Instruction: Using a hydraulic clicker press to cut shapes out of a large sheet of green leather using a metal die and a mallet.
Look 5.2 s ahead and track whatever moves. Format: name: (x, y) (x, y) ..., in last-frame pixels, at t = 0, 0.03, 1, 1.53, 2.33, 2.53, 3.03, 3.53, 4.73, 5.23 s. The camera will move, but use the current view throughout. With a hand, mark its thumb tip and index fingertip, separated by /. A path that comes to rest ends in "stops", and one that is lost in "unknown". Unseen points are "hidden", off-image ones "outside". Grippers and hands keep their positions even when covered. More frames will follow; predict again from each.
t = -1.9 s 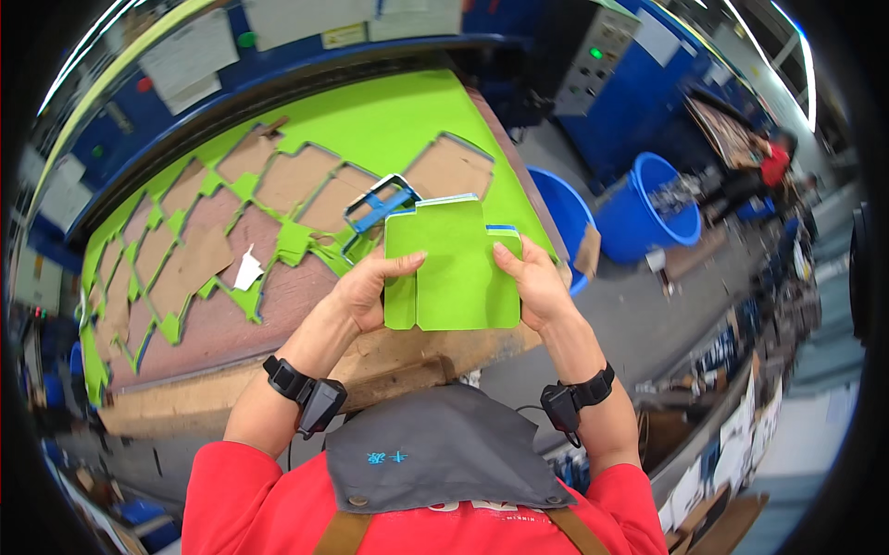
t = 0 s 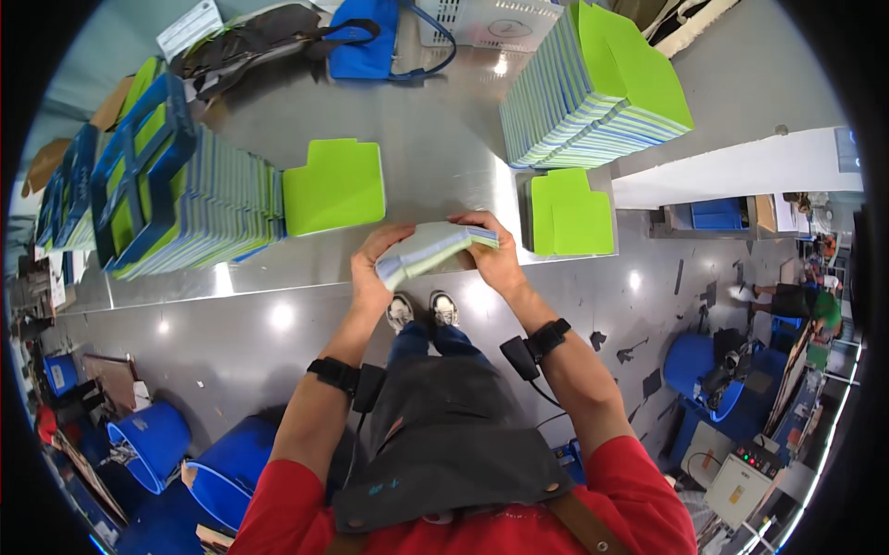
stack of green cut leather pieces: (433, 250) (434, 250) (579, 214) stops
left hand: (410, 252)/(411, 232) (411, 252)/(412, 232) (552, 230)/(542, 213) (537, 220)/(524, 212) (524, 218)/(512, 193) (528, 219)/(517, 196) (530, 214)/(519, 202) (543, 220)/(522, 199) (544, 211)/(527, 176) (544, 217)/(524, 182)
right hand: (459, 236)/(458, 218) (461, 236)/(459, 219) (587, 230)/(584, 221) (581, 229)/(578, 224) (591, 211)/(598, 221) (595, 211)/(602, 217) (591, 216)/(593, 224) (593, 216)/(595, 225) (565, 227)/(588, 189) (567, 229)/(588, 190)

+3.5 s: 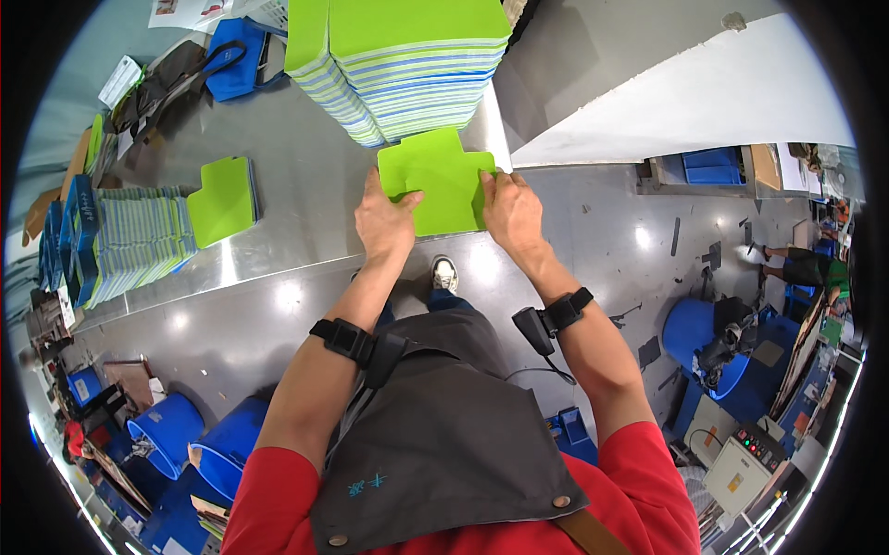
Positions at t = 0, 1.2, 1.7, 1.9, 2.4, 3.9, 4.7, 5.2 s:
sliding wooden press table with cutting board: hidden hidden hidden hidden (237, 542) (315, 552) outside outside
left hand: (418, 193)/(391, 175) (417, 183)/(388, 150) (425, 188)/(394, 155) (424, 188)/(392, 153) (181, 408)/(185, 400) (255, 519)/(261, 517) outside outside
right hand: (488, 178)/(498, 187) (447, 196)/(473, 148) (452, 198)/(476, 148) (455, 196)/(479, 147) (351, 258)/(338, 238) outside outside outside

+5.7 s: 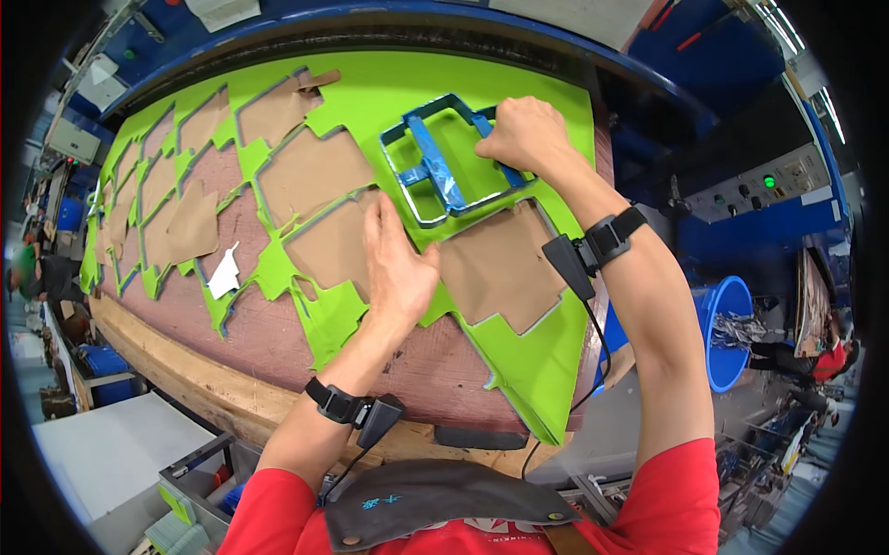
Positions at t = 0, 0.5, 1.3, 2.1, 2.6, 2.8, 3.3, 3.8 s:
blue metal cutting die: (451, 160) (442, 167) (453, 168) (451, 155) (531, 130) (533, 122) (486, 132) (450, 165)
left hand: (426, 240)/(379, 192) (434, 238)/(394, 192) (437, 244)/(403, 198) (426, 249)/(391, 205) (443, 248)/(417, 213) (444, 248)/(418, 212) (441, 243)/(401, 199) (442, 242)/(402, 197)
right hand: (493, 147)/(511, 138) (484, 154)/(505, 144) (519, 149)/(509, 122) (506, 150)/(528, 123) (568, 133)/(584, 108) (570, 130)/(585, 104) (532, 132)/(546, 105) (497, 162)/(515, 133)

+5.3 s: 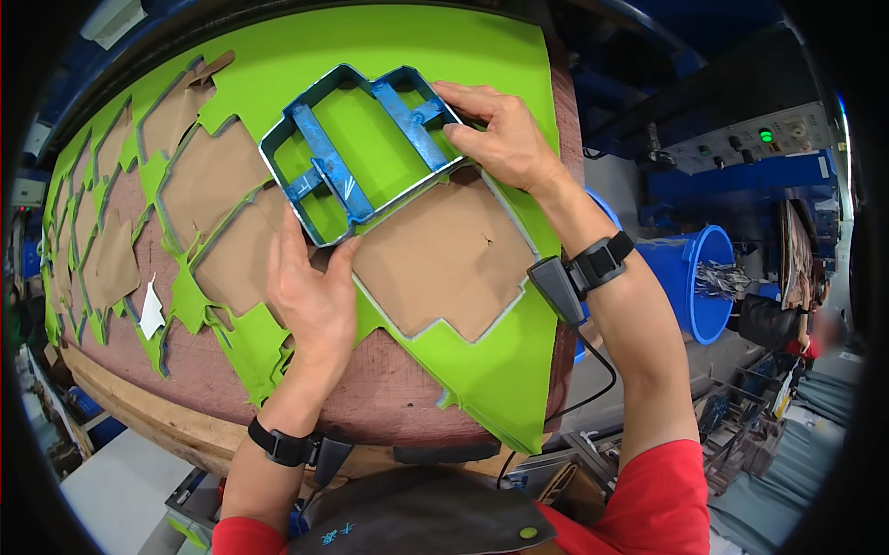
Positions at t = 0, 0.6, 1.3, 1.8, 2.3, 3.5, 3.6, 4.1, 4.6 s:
blue metal cutting die: (361, 150) (362, 145) (366, 149) (361, 146) (362, 151) (358, 144) (377, 135) (361, 145) (363, 144)
left hand: (349, 242)/(296, 197) (359, 241)/(302, 194) (353, 257)/(302, 200) (355, 243)/(293, 186) (346, 242)/(286, 189) (345, 274)/(287, 226) (348, 286)/(297, 235) (357, 237)/(298, 191) (347, 242)/(295, 195)

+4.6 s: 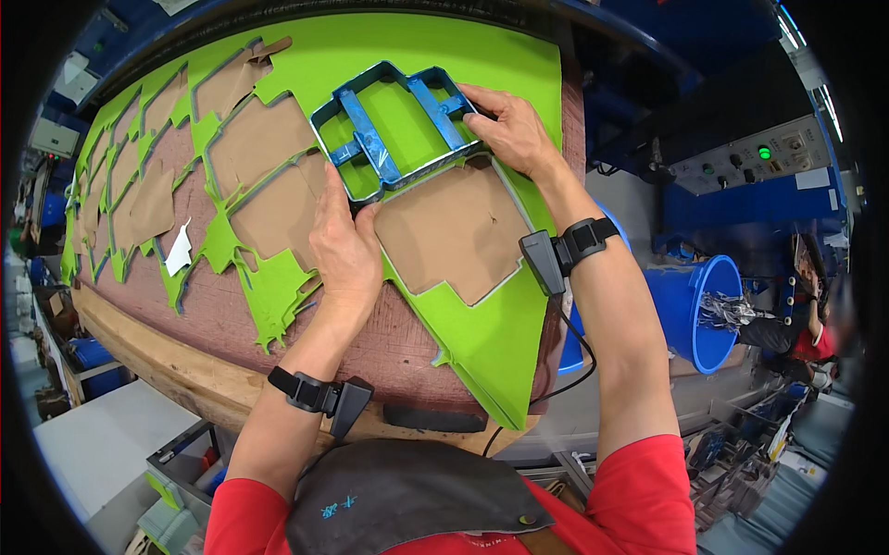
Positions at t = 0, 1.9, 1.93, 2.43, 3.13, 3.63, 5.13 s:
large green leather sheet with cutouts: (292, 160) (197, 310) (244, 207) (222, 236) (113, 268) (113, 268) (223, 216)
sliding wooden press table with cutting board: (243, 333) (237, 310) (237, 309) (233, 302) (152, 298) (152, 298) (240, 311)
left hand: (369, 212)/(330, 164) (245, 372)/(244, 360) (245, 370)/(244, 359) (258, 369)/(265, 354) (39, 201)/(35, 192) (71, 224)/(80, 206) (257, 354)/(254, 346)
right hand: (473, 118)/(457, 87) (496, 432)/(490, 411) (465, 435)/(458, 415) (305, 390)/(312, 379) (152, 244)/(97, 194) (196, 293)/(160, 253) (356, 425)/(355, 400)

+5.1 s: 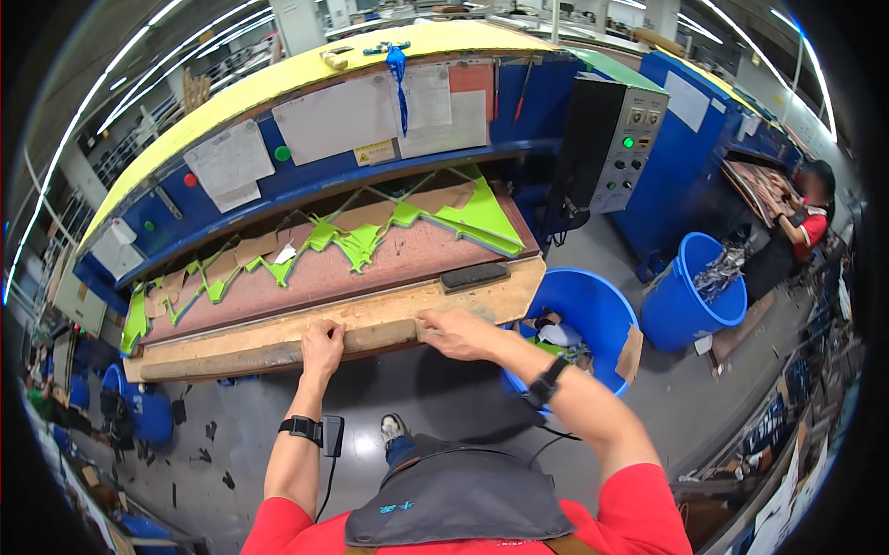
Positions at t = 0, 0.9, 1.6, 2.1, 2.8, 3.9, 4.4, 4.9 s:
mallet with yellowish handle: (335, 57) (335, 57) (337, 52) (365, 68) (455, 180) (329, 47) hidden hidden
large green leather sheet with cutouts: (326, 236) (343, 188) stops
left hand: (342, 326)/(339, 329) (362, 202)/(357, 190) (391, 215)/(379, 214) (389, 229)/(377, 214) (390, 223)/(380, 203) (399, 223)/(388, 209) (376, 194)/(382, 187) (385, 190)/(387, 180)
right hand: (429, 338)/(423, 320) (464, 39)/(475, 43) (351, 56)/(360, 54) (372, 108)/(380, 105) (477, 196)/(487, 194) (362, 44)/(364, 54) (408, 196)/(413, 186) (394, 189)/(395, 185)

